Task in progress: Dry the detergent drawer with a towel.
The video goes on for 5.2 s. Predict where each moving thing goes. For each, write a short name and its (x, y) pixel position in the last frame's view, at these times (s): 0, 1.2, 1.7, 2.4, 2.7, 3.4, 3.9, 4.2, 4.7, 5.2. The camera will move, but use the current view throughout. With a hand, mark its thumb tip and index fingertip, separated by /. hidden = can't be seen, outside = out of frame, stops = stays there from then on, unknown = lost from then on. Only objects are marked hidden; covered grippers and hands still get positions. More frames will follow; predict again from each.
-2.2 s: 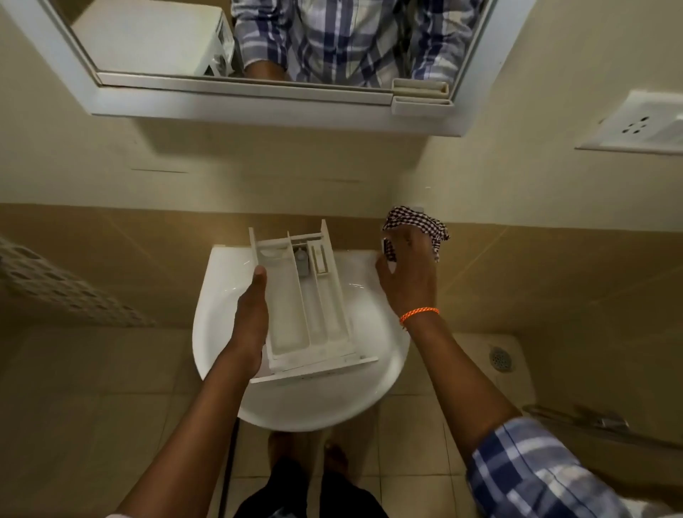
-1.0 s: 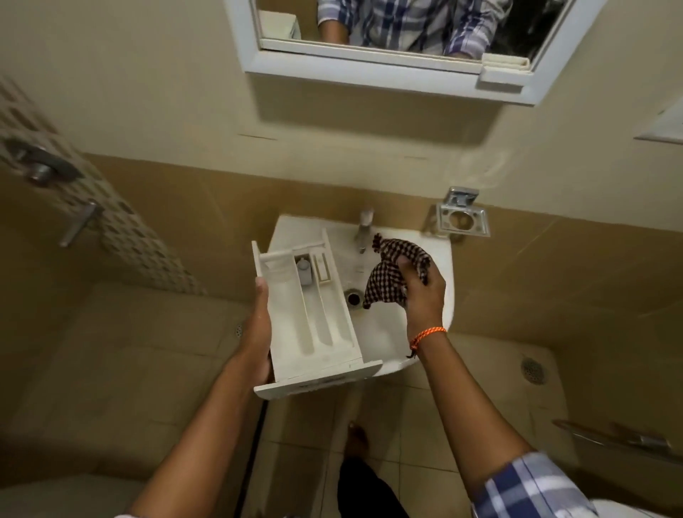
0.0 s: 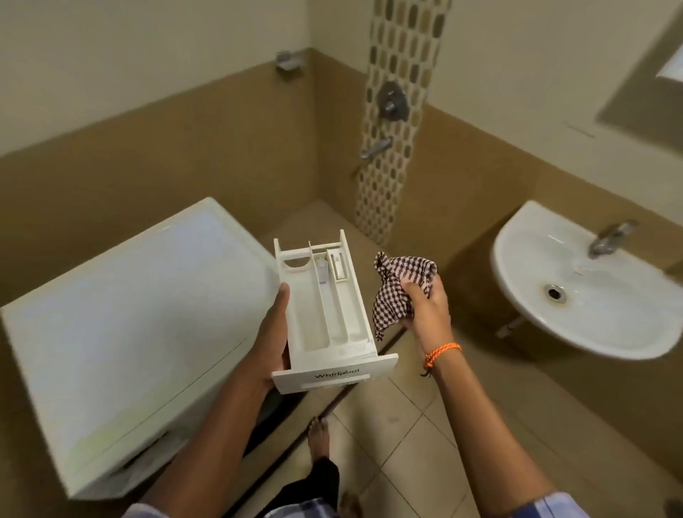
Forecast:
white plastic detergent drawer: (327, 312) (54, 387) (44, 373) (54, 361) (51, 364) (68, 379) (55, 368) (46, 368) (54, 362) (82, 356)
checkered towel: (400, 288) (20, 326) (38, 376) (34, 331) (61, 368) (61, 351) (25, 408) (33, 429) (37, 338) (43, 322)
left hand: (289, 287)/(313, 293) outside/(31, 367) outside/(55, 344) outside/(34, 334) outside/(48, 344) (23, 369)/(52, 357) outside/(25, 357) outside/(18, 352) outside/(50, 343) (11, 348)/(68, 338)
right hand: (404, 281)/(408, 271) (14, 334)/(28, 302) (44, 400)/(44, 387) (45, 340)/(40, 337) (72, 394)/(60, 369) (71, 367)/(72, 359) outside/(52, 418) (28, 416)/(48, 409) (33, 374)/(38, 351) (49, 341)/(59, 338)

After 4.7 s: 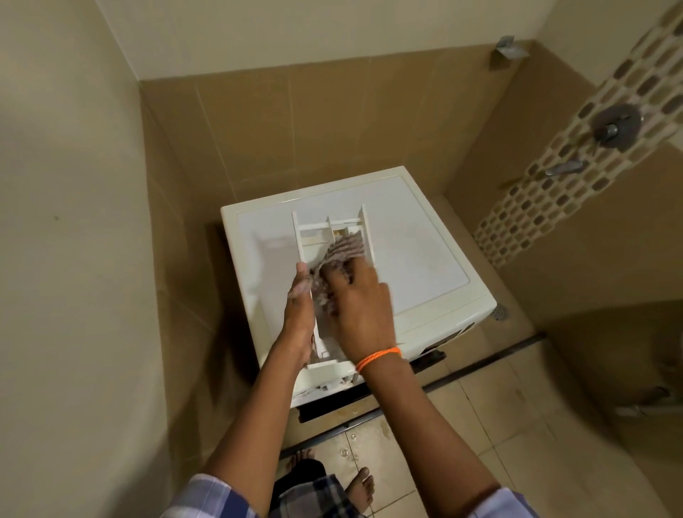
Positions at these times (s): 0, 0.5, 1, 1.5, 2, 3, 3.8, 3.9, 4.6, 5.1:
white plastic detergent drawer: (336, 286) (354, 290) (342, 294) (340, 293) (348, 290) (341, 284) (339, 281) (338, 281) (326, 281) (323, 279)
checkered towel: (338, 262) (332, 246) (341, 290) (353, 279) (351, 297) (343, 284) (343, 271) (343, 272) (369, 258) (345, 299)
left hand: (306, 258)/(319, 265) (318, 262)/(333, 266) (313, 261)/(320, 271) (305, 262)/(309, 270) (317, 265)/(315, 263) (310, 257)/(307, 258) (307, 255)/(307, 255) (307, 254)/(306, 252) (288, 254)/(286, 261) (288, 251)/(285, 251)
right hand: (332, 293)/(331, 272) (333, 266)/(338, 266) (338, 306)/(346, 304) (352, 309)/(353, 283) (351, 294)/(354, 297) (346, 292)/(352, 287) (349, 276)/(357, 273) (345, 280)/(353, 276) (375, 259)/(376, 244) (351, 301)/(352, 310)

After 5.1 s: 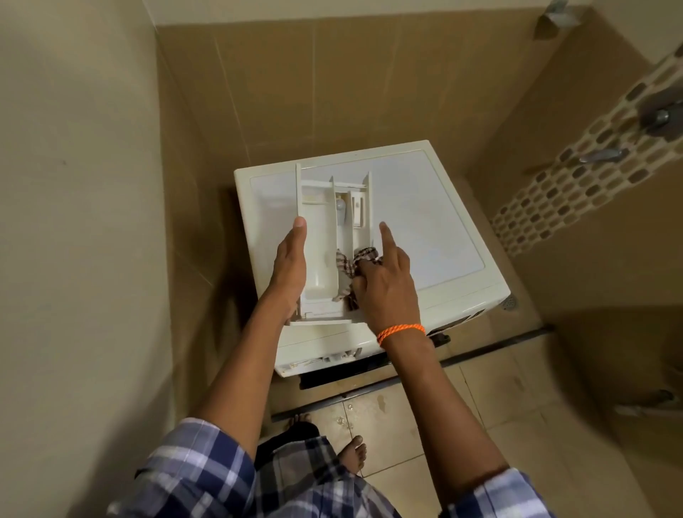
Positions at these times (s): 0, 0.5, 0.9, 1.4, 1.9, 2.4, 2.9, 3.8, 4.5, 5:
white plastic detergent drawer: (335, 251) (342, 248) (338, 252) (340, 265) (339, 264) (332, 243) (341, 228) (362, 234) (364, 238) (369, 266)
checkered towel: (355, 273) (365, 269) (354, 295) (361, 259) (363, 256) (371, 261) (351, 269) (390, 277) (376, 282) (397, 210)
left hand: (301, 219)/(298, 219) (308, 217)/(305, 216) (303, 222)/(300, 221) (308, 235)/(306, 235) (305, 237)/(303, 239) (299, 221)/(302, 219) (322, 215)/(319, 207) (339, 211)/(344, 211) (344, 215)/(351, 217) (330, 231)/(332, 237)
right hand: (362, 276)/(362, 285) (368, 256)/(371, 268) (371, 278)/(370, 281) (364, 265)/(366, 247) (364, 269)/(359, 258) (376, 279)/(369, 262) (337, 292)/(337, 283) (406, 282)/(404, 290) (385, 296)/(384, 301) (409, 229)/(405, 202)

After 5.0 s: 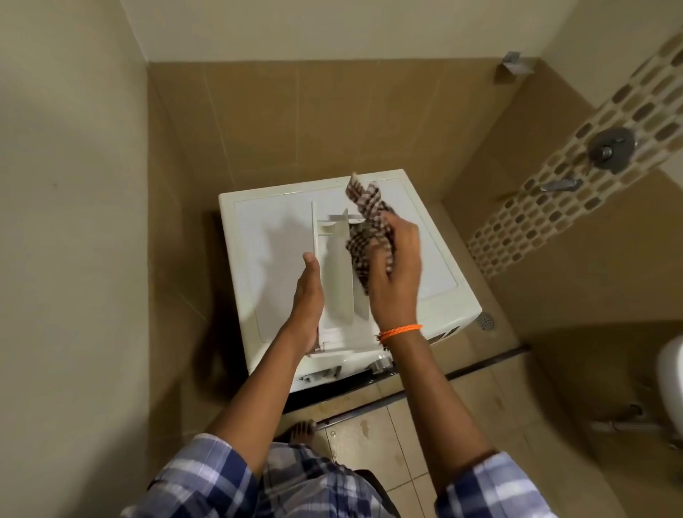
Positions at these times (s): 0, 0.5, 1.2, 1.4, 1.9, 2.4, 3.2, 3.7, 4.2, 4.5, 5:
white plastic detergent drawer: (346, 283) (344, 275) (350, 274) (346, 273) (340, 262) (351, 247) (338, 261) (337, 259) (356, 274) (344, 262) (352, 279)
checkered towel: (369, 230) (333, 282) (341, 270) (330, 291) (327, 260) (380, 282) (362, 234) (362, 229) (397, 201) (366, 206) (369, 214)
left hand: (308, 249)/(312, 256) (311, 246)/(331, 265) (317, 246)/(336, 255) (311, 243)/(322, 251) (302, 232)/(324, 243) (334, 246)/(340, 232) (327, 245)/(328, 245) (313, 233)/(330, 243) (349, 250)/(346, 236) (325, 220)/(334, 238) (314, 231)/(318, 240)
right hand: (380, 247)/(376, 223) (333, 315)/(326, 309) (332, 305)/(336, 304) (329, 314)/(328, 314) (331, 290)/(318, 286) (363, 274)/(354, 254) (359, 268)/(356, 230) (351, 254)/(347, 211) (394, 202)/(401, 177) (362, 247)/(355, 214) (372, 235)/(369, 194)

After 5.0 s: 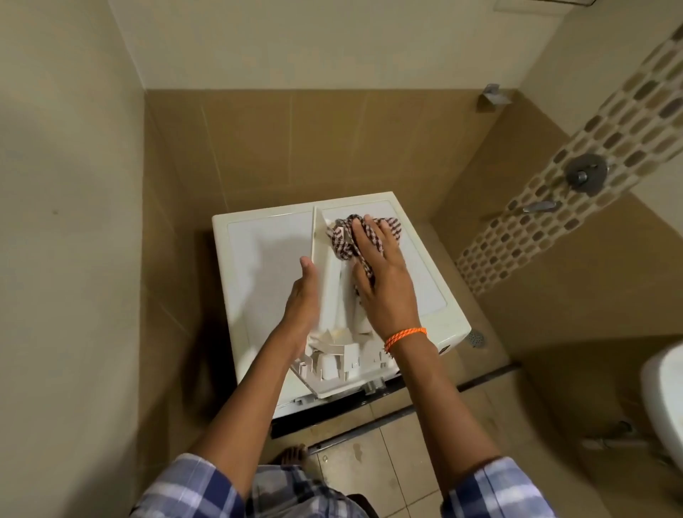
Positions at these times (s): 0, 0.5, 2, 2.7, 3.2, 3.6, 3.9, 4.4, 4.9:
white plastic detergent drawer: (344, 301) (352, 305) (327, 251) (306, 247) (305, 243) (316, 250) (315, 244) (288, 252) (293, 245)
checkered towel: (360, 238) (357, 227) (337, 302) (358, 291) (337, 310) (372, 291) (335, 314) (347, 292) (377, 307)
left hand: (307, 254)/(310, 262) (326, 260)/(336, 252) (313, 235)/(321, 227) (273, 215)/(279, 221) (269, 221)/(279, 224) (271, 218)/(283, 228) (297, 224)/(301, 216) (257, 226)/(267, 226) (302, 259)/(314, 269)
right hand: (363, 259)/(360, 220) (348, 244)/(345, 215) (334, 327)/(323, 309) (363, 309)/(352, 303) (352, 317)/(357, 335) (385, 291)/(380, 303) (339, 325)/(336, 336) (358, 306)/(345, 303) (366, 303)/(366, 296)

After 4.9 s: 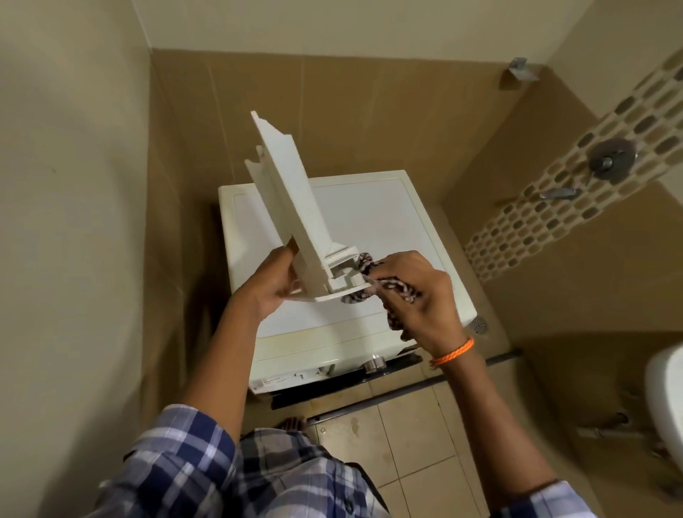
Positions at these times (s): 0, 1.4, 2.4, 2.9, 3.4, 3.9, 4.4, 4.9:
white plastic detergent drawer: (300, 219) (334, 229) (330, 216) (333, 231) (347, 234) (348, 218) (352, 225) (362, 238)
checkered towel: (384, 286) (378, 283) (375, 273) (385, 276) (358, 310) (331, 311) (373, 285) (405, 319)
left hand: (308, 234)/(320, 245) (309, 227)/(303, 220) (313, 234)/(312, 223) (340, 256)/(331, 232) (355, 253)/(334, 214) (358, 243)/(334, 203) (362, 232)/(341, 209) (339, 238)/(355, 260)
right hand: (373, 282)/(373, 275) (379, 291)/(378, 282) (373, 306)/(364, 283) (387, 294)/(379, 288) (360, 328)/(348, 308) (338, 345)/(318, 324) (369, 304)/(365, 295) (397, 297)/(394, 291)

